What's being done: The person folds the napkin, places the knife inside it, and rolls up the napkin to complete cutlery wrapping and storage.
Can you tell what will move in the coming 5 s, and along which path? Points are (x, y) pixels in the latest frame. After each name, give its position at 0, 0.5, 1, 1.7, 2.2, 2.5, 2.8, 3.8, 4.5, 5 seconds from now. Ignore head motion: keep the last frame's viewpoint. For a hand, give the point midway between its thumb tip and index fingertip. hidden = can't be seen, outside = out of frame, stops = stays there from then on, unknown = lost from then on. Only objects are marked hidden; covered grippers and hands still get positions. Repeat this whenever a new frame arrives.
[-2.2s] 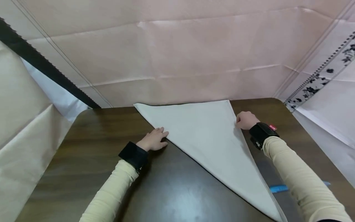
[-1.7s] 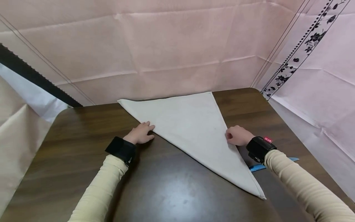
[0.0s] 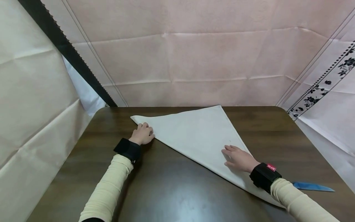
white cloth napkin: (199, 137) (198, 135) (198, 134) (198, 137) (197, 139) (197, 141) (196, 142) (192, 147) (186, 152) (186, 157)
left hand: (152, 135) (144, 129) (141, 128) (134, 137) (130, 145) (127, 148) (125, 153) (115, 160) (105, 167) (101, 172)
right hand: (223, 158) (223, 157) (222, 160) (225, 175) (227, 177) (227, 178) (227, 177) (225, 178) (223, 178) (225, 183)

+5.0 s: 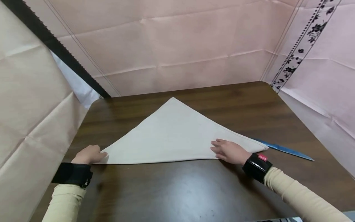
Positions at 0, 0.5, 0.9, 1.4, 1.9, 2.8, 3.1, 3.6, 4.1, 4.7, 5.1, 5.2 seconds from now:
white cloth napkin: (176, 134) (176, 136) (176, 137) (175, 139) (174, 141) (171, 142) stops
blue table knife: (282, 149) (282, 149) (282, 149) (282, 149) (282, 149) (282, 149) (277, 150) (278, 147) (276, 144) (273, 140) (261, 136) (260, 135)
left hand: (100, 155) (100, 158) (99, 159) (98, 160) (99, 160) (98, 156) (102, 152) (105, 153) (106, 155) (113, 153) (116, 150) (116, 150)
right hand: (212, 153) (227, 154) (240, 155) (243, 160) (246, 161) (270, 150) (272, 151) (275, 149) (267, 144) (263, 142) (252, 138) (251, 137)

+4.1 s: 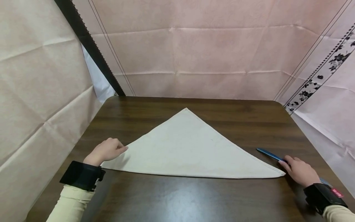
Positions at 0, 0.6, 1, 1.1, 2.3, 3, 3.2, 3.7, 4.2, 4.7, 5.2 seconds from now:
blue table knife: (289, 163) (288, 159) (276, 154) (275, 152) (237, 143) (220, 142) (217, 142) (201, 144) (191, 147) (183, 151) (184, 158)
left hand: (121, 152) (128, 151) (130, 149) (130, 148) (130, 148) (129, 148) (129, 147) (129, 148) (127, 148) stops
right hand: (280, 162) (277, 159) (268, 154) (266, 153) (228, 145) (210, 144) (207, 145) (192, 147) (182, 150) (174, 155) (175, 162)

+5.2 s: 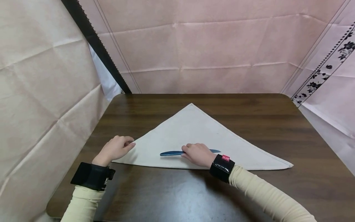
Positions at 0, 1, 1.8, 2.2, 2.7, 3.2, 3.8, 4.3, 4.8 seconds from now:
blue table knife: (190, 152) (192, 158) (193, 161) stops
left hand: (133, 143) (134, 143) (134, 143) (131, 142) (103, 157) (106, 156) (123, 135) (142, 126) (173, 128)
right hand: (182, 156) (185, 161) (188, 161) stops

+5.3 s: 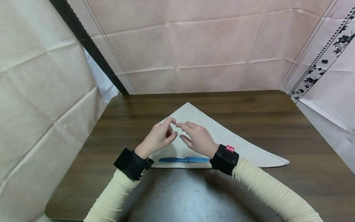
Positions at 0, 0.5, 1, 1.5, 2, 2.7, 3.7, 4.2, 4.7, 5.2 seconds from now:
left hand: (175, 130) (175, 131) (168, 137) (164, 146) (166, 163) (167, 165) (167, 164) (174, 165) (204, 171) (211, 172)
right hand: (177, 133) (173, 136) (183, 135) (198, 135) (208, 145) (218, 160) (219, 166) (219, 169) (218, 171) (233, 166)

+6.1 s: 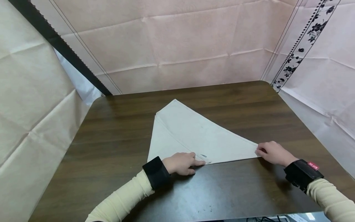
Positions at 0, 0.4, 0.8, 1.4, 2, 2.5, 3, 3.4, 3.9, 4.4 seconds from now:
right hand: (256, 154) (267, 152) (269, 150) (230, 124) (200, 129) (201, 144) (202, 158) (203, 163) (203, 164) (201, 165)

